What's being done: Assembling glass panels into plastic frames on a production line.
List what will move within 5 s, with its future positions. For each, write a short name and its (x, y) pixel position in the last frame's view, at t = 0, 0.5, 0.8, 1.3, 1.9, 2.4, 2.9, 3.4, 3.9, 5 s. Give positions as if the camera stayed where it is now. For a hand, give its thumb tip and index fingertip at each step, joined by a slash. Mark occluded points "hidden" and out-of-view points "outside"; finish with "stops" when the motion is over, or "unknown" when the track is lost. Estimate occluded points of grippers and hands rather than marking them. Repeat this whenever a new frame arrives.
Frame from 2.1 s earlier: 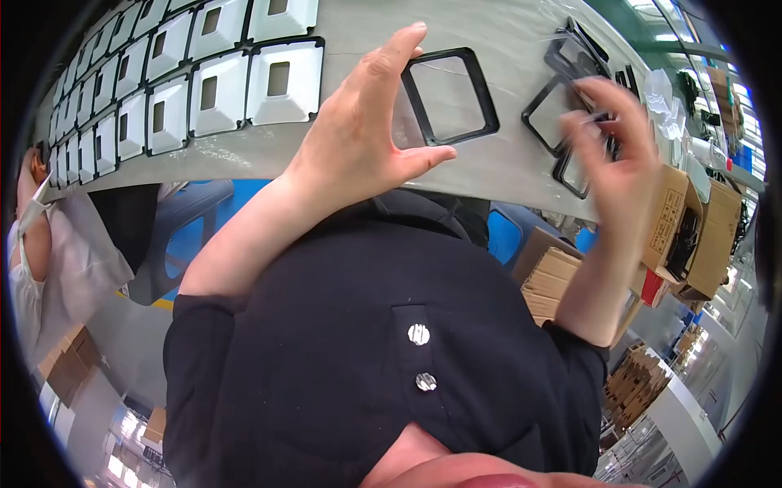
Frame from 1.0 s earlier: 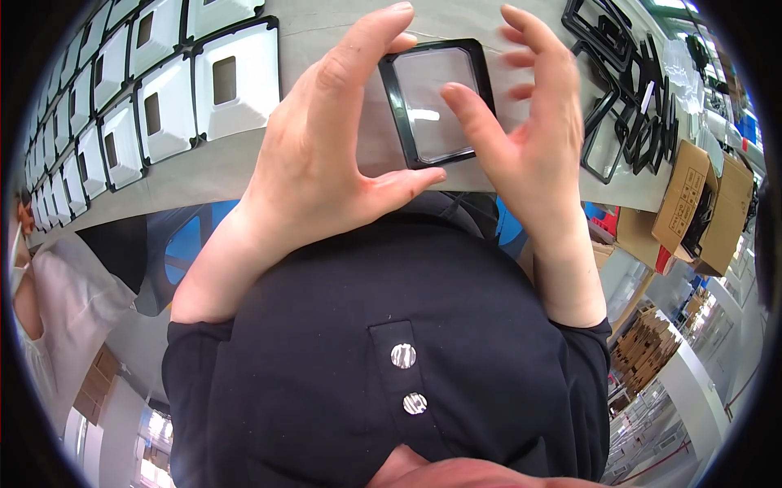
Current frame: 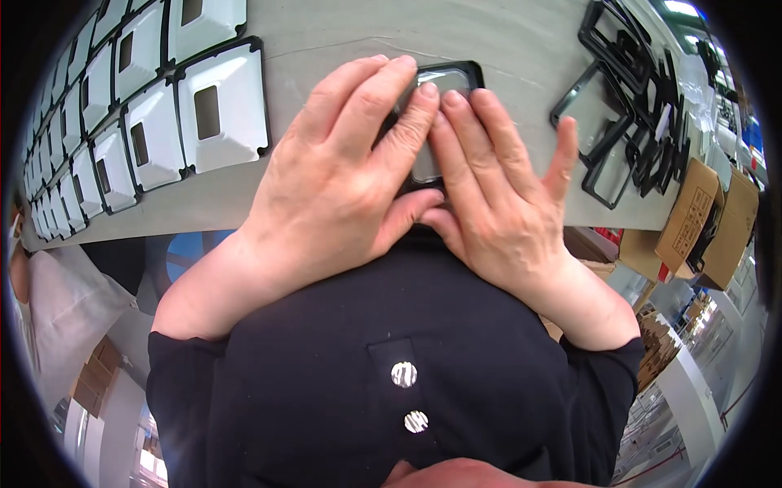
black plastic frame: (437, 126) (431, 128) (435, 104) outside stops
black plastic frame: (590, 110) (590, 110) (590, 110) (594, 112) (598, 114) (510, 129) (458, 127) (460, 122) (455, 127) outside
clear glass panel: (437, 126) (431, 128) (435, 104) outside stops
clear glass panel: hidden hidden hidden hidden (682, 62) (684, 75) (458, 126) (459, 119) (455, 127) outside
left hand: (420, 192)/(445, 93) (414, 173)/(427, 93) (405, 162)/(420, 123) (392, 177)/(422, 125) (522, 136)/(549, 108) (435, 151)/(493, 39) (436, 165)/outside (424, 176)/(433, 10) (424, 178)/(419, 13) (290, 159)/(306, 123)
right hand: (420, 205)/(438, 120) (428, 206)/(440, 136) (437, 194)/(447, 121) outside (681, 60)/(689, 67) (675, 98)/(685, 76) (454, 151)/(521, 88) (474, 96)/(487, 40) (459, 113)/(495, 51) (286, 64)/outside

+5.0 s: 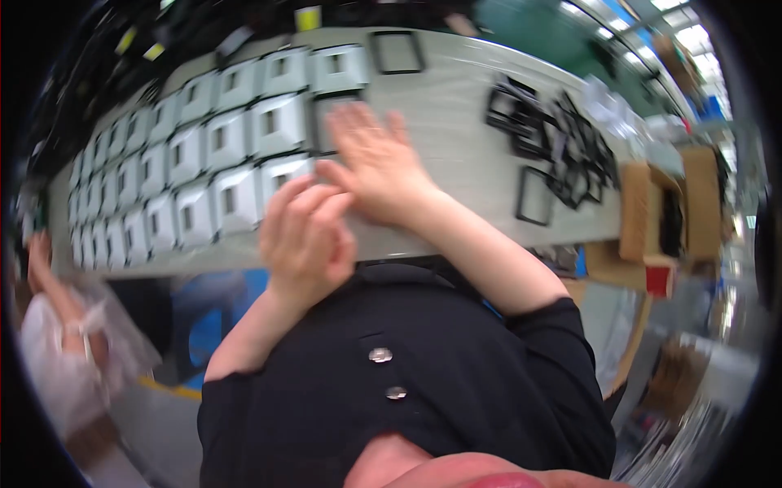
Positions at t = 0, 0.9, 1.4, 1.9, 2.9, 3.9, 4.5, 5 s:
black plastic frame: hidden (512, 104) (440, 134) (425, 168) (413, 193) (428, 165) (398, 109) (398, 109)
clear glass panel: hidden (593, 91) (551, 126) (434, 165) (413, 193) (428, 165) (398, 109) (398, 109)
left hand: (329, 221)/(342, 195) (499, 104)/(498, 98) (419, 148)/(405, 126) (425, 191)/(413, 112) (418, 240)/(384, 128) (403, 230)/(390, 157) (362, 154)/(371, 116) (485, 129)/(486, 102)
right hand: (321, 170)/(338, 115) (592, 95)/(599, 95) (554, 129)/(552, 110) (430, 173)/(452, 146) (424, 188)/(439, 144) (422, 214)/(433, 168) (568, 69)/(573, 65) (588, 90)/(597, 88)

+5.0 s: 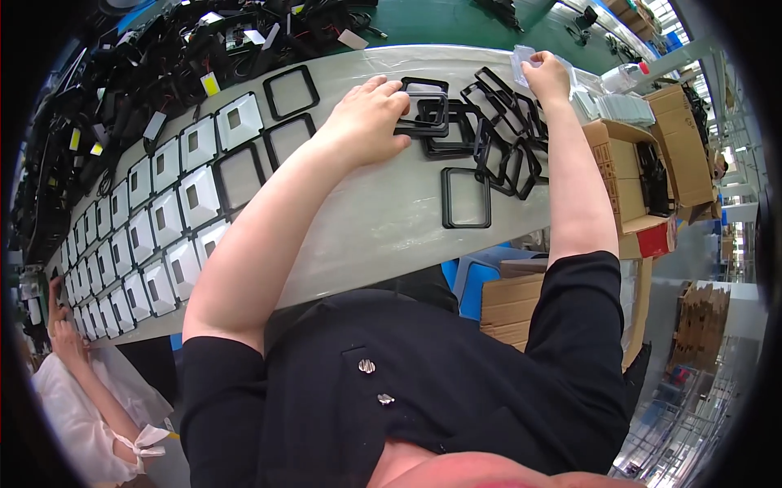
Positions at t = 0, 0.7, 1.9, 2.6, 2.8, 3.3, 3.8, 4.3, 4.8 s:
black plastic frame: (419, 113) (330, 211) (318, 241) (306, 237) (261, 225) (263, 225) (255, 226) stops
black plastic frame: hidden (416, 105) (416, 105) (416, 105) (416, 105) (416, 105) (416, 105) (416, 105) (392, 123)
clear glass panel: (524, 63) (356, 214) (292, 243) (296, 245) (259, 229) (257, 234) (252, 231) (254, 229) (256, 226)
clear glass panel: hidden hidden hidden hidden hidden (532, 62) (516, 52) (526, 51) (570, 97)
left hand: (402, 138)/(399, 109) (326, 258)/(275, 192) (341, 279)/(270, 191) (320, 263)/(303, 223) (270, 249)/(256, 211) (309, 249)/(300, 230) (296, 249)/(291, 235) (311, 223)/(318, 199) (390, 147)/(381, 134)
right hand: (522, 61)/(533, 56) (367, 215)/(376, 182) (329, 233)/(341, 174) (344, 277)/(336, 234) (398, 207)/(391, 175) (538, 61)/(541, 60) (519, 54)/(529, 51) (532, 46)/(532, 49) (577, 106)/(568, 93)

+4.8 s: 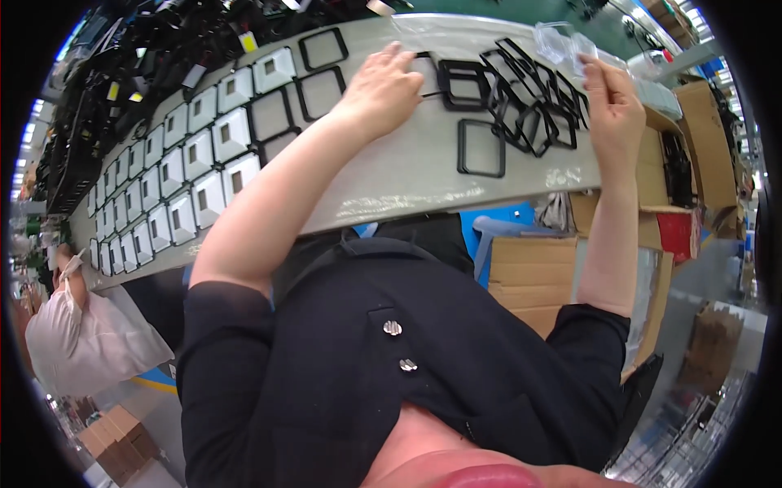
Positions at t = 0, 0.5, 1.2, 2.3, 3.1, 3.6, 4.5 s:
black plastic frame: (415, 76) (372, 159) (337, 151) (332, 145) (339, 153) (357, 158) (356, 153)
clear glass panel: (583, 59) (346, 169) (293, 138) (306, 135) (318, 144) (353, 155) (360, 156)
left hand: (414, 100)/(407, 89) (380, 188)/(361, 122) (360, 204)/(316, 104) (368, 212)/(308, 104) (374, 207)/(327, 111) (370, 208)/(357, 160) (370, 209)/(339, 136)
right hand: (589, 66)/(581, 55) (387, 175)/(399, 174) (367, 151)/(376, 111) (366, 154)/(381, 111) (369, 159)/(386, 110) (372, 220)/(374, 171) (366, 207)/(363, 171)

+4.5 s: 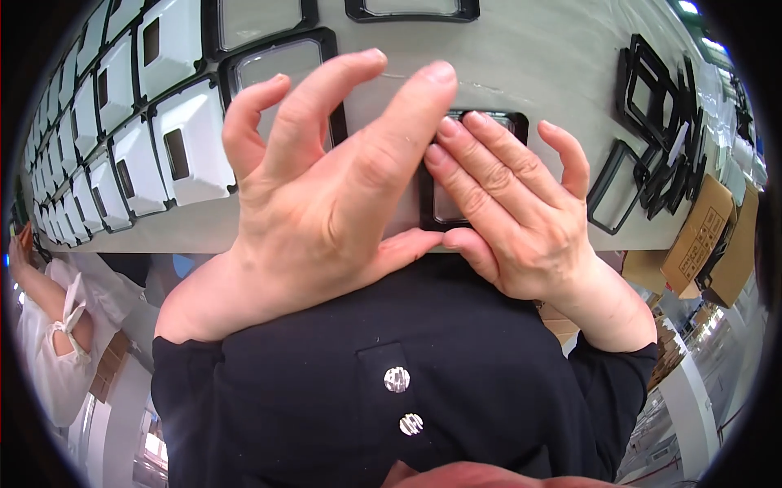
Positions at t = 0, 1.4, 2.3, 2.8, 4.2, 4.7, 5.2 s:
black plastic frame: (474, 173) outside outside stops
black plastic frame: (651, 91) hidden (641, 85) (645, 89) (470, 211) (463, 214) (463, 205)
clear glass panel: (474, 173) outside outside stops
clear glass panel: hidden hidden (691, 65) (734, 122) (469, 167) (459, 179) (460, 178)
left hand: (435, 225)/(431, 92) (378, 188)/(398, 156) (620, 102)/(637, 53) (648, 111)/(651, 57) (426, 269)/(541, 116) (427, 275)/(639, 277) (417, 262)/(511, 208)
right hand: (434, 233)/(438, 146) outside (696, 72)/(695, 70) unknown

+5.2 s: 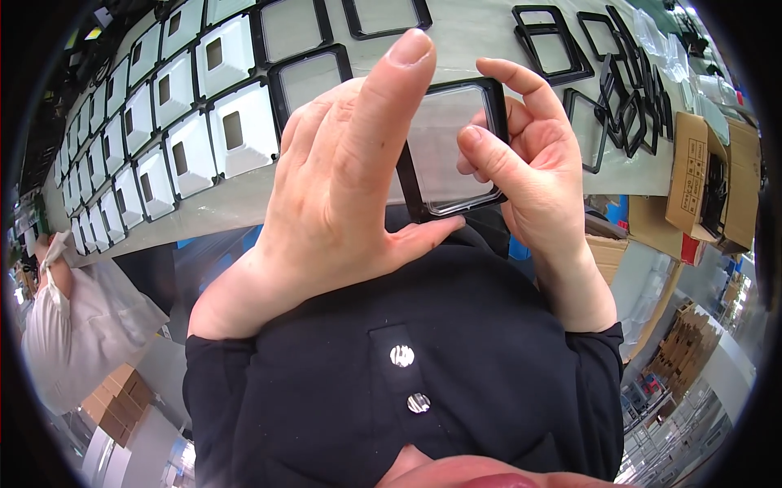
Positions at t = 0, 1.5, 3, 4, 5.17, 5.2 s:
black plastic frame: (452, 149) (407, 78) (395, 72) stops
black plastic frame: (550, 43) (550, 43) (551, 56) (519, 67) (485, 184) (485, 181)
clear glass panel: (452, 149) (407, 78) (395, 72) stops
clear glass panel: hidden (659, 40) (614, 105) (600, 33) (547, 155) (546, 156)
left hand: (427, 208)/(412, 20) (446, 104)/(448, 32) (541, 70)/(532, 40) (510, 112)/(512, 84) (450, 197)/(521, 134) (451, 192)/(522, 127)
right hand: (464, 132)/(475, 60) (657, 33)/(660, 29) (623, 115)/(622, 86) (635, 35)/(615, 11) (541, 175)/(566, 142) (540, 175)/(564, 144)

